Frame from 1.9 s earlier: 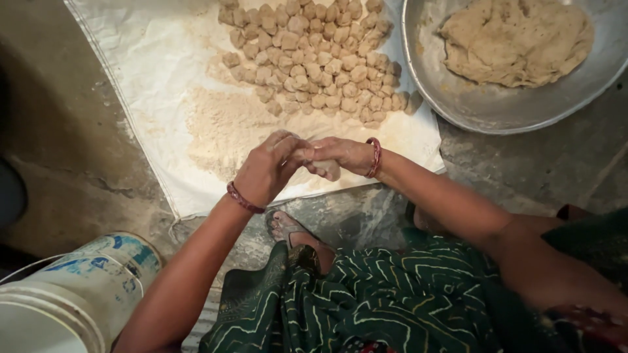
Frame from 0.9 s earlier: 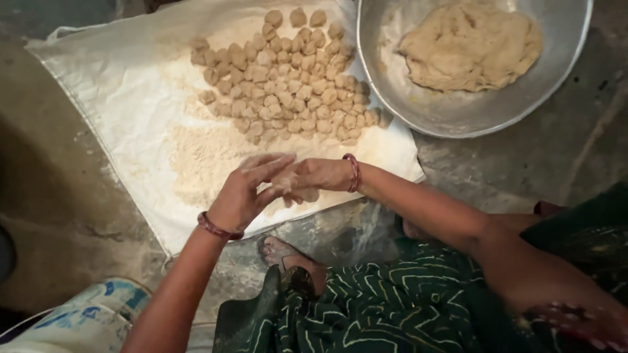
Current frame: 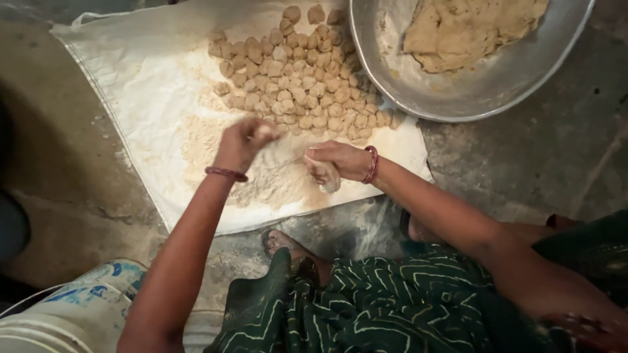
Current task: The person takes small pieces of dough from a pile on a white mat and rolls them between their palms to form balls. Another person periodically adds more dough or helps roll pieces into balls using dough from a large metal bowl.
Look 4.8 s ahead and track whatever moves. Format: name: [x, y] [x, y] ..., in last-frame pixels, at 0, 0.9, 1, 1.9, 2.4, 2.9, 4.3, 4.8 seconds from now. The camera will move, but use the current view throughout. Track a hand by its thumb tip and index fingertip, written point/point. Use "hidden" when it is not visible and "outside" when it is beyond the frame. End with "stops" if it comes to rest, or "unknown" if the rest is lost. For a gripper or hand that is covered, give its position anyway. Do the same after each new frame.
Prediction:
elongated piece of dough: [326, 173] [321, 181] [321, 177] [307, 186] [320, 189] [323, 161] [318, 187] [318, 173]
left hand: [275, 135]/[273, 127] [302, 168]/[304, 157] [300, 165]/[301, 157] [288, 169]/[292, 159] [299, 177]/[299, 167] [270, 122]/[268, 108] [297, 177]/[302, 163] [280, 152]/[284, 145]
right hand: [311, 152]/[309, 168] [306, 165]/[299, 179] [307, 160]/[300, 172] [295, 166]/[284, 183] [301, 172]/[299, 188] [316, 139]/[304, 141] [294, 170]/[287, 188] [299, 156]/[302, 172]

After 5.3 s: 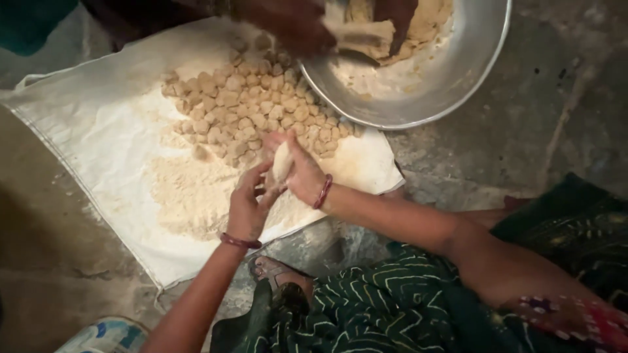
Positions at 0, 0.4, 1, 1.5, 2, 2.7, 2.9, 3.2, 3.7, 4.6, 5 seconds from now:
elongated piece of dough: [283, 163] [290, 197] [289, 213] [291, 203] [294, 172] [282, 215] [274, 213] [285, 211] [282, 195] [279, 223] [282, 217]
left hand: [276, 186]/[268, 163] [272, 191]/[265, 163] [269, 214]/[271, 195] [262, 201]/[262, 193] [280, 183]/[273, 171] [269, 217]/[273, 199] [260, 218]/[262, 195] [265, 213]/[266, 199] [222, 175]/[217, 162] [264, 226]/[268, 204] [265, 212]/[263, 206]
right hand: [290, 134]/[268, 135] [271, 162]/[273, 185] [263, 207]/[259, 220] [268, 195]/[283, 205] [290, 146]/[271, 150] [269, 185]/[260, 228] [265, 202]/[260, 227] [270, 204]/[270, 220] [274, 190]/[274, 203] [268, 215]/[264, 234] [265, 206]/[269, 223]

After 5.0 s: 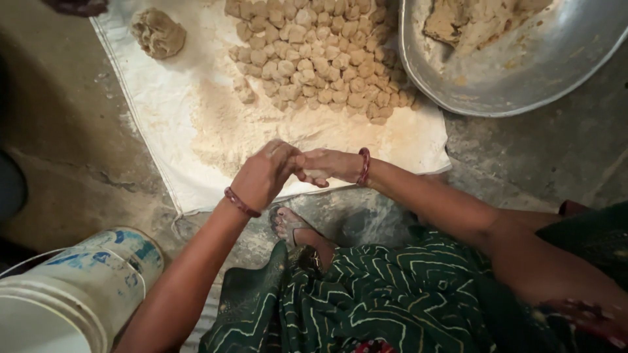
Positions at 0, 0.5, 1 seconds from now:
elongated piece of dough: [312, 173] [313, 157] [303, 168]
left hand: [297, 163]/[295, 156] [286, 136]/[288, 114] [302, 172]/[306, 149]
right hand: [298, 157]/[295, 176] [313, 131]/[292, 153] [301, 158]/[293, 175]

